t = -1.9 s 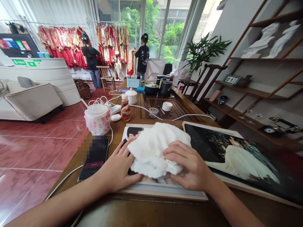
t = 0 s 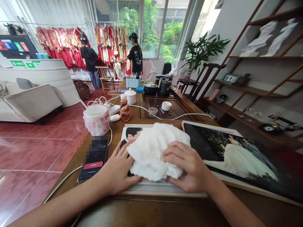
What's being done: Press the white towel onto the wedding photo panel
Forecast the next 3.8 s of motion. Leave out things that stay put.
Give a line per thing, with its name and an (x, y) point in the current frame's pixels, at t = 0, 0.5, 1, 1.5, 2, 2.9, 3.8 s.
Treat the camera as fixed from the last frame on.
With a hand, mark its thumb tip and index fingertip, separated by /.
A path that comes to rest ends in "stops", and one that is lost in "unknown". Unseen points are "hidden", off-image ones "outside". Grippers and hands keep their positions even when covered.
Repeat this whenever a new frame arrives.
white towel: (156, 151) (155, 153) (156, 150) (159, 146) stops
right hand: (169, 173)/(164, 163) (168, 172)/(164, 163) (170, 168)/(164, 160) (171, 164)/(165, 157) (170, 164)/(164, 158) (169, 165)/(164, 159) (168, 166)/(163, 159)

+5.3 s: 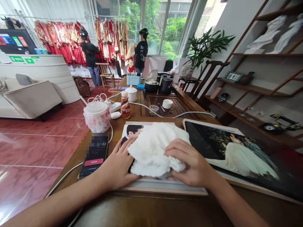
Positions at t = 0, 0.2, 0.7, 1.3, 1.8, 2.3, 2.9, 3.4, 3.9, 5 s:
white towel: (157, 149) (163, 142) (161, 144) (155, 151) (154, 151) (157, 147) (160, 145) (158, 149) stops
right hand: (172, 166)/(165, 159) (172, 163)/(167, 156) (171, 165)/(165, 157) (170, 169)/(163, 161) (168, 171)/(161, 163) (169, 166)/(163, 158) (169, 166)/(163, 159) (170, 171)/(163, 163) (169, 170)/(163, 159) (169, 167)/(163, 158)

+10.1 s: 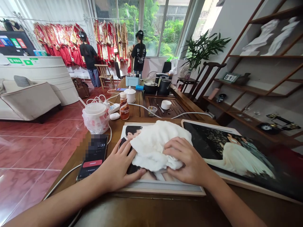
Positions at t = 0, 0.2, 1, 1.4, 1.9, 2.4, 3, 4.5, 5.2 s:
white towel: (160, 144) (155, 151) (159, 145) (160, 144) (159, 146) (156, 151) (155, 151) (164, 141) (156, 151)
right hand: (168, 168)/(163, 159) (167, 173)/(162, 164) (167, 167)/(163, 159) (168, 167)/(163, 158) (167, 170)/(162, 161) (165, 174)/(160, 165) (166, 172)/(162, 164) (170, 162)/(166, 155) (169, 171)/(163, 162)

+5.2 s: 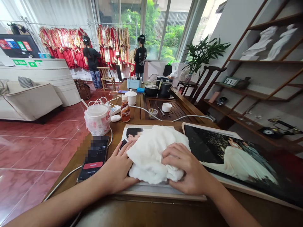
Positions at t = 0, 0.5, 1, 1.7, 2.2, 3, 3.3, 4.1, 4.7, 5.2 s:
white towel: (156, 153) (156, 153) (158, 149) (154, 155) (155, 154) (159, 149) (161, 145) (155, 153) (160, 147) (161, 146)
right hand: (169, 174)/(163, 165) (169, 174)/(164, 165) (170, 171)/(164, 163) (167, 179)/(161, 170) (168, 177)/(163, 168) (168, 171)/(163, 162) (169, 168)/(164, 159) (169, 175)/(164, 166) (170, 169)/(165, 161) (170, 168)/(165, 161)

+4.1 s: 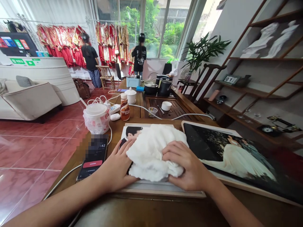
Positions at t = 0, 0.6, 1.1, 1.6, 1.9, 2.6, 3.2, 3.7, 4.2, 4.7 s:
white towel: (155, 151) (161, 145) (161, 144) (161, 145) (160, 146) (157, 151) (153, 154) (153, 154) (156, 151) (156, 150)
left hand: (141, 175)/(145, 147) (142, 174)/(144, 148) (144, 172)/(146, 146) (145, 170)/(147, 146) (143, 171)/(147, 147) (142, 173)/(146, 146) (138, 175)/(144, 148) (139, 175)/(145, 148) (141, 173)/(146, 147) (142, 173)/(147, 148)
right hand: (170, 173)/(165, 164) (171, 166)/(166, 159) (171, 166)/(166, 159) (172, 167)/(167, 159) (171, 166)/(166, 159) (170, 173)/(165, 164) (167, 177)/(162, 167) (169, 177)/(163, 168) (170, 172)/(165, 164) (170, 171)/(165, 163)

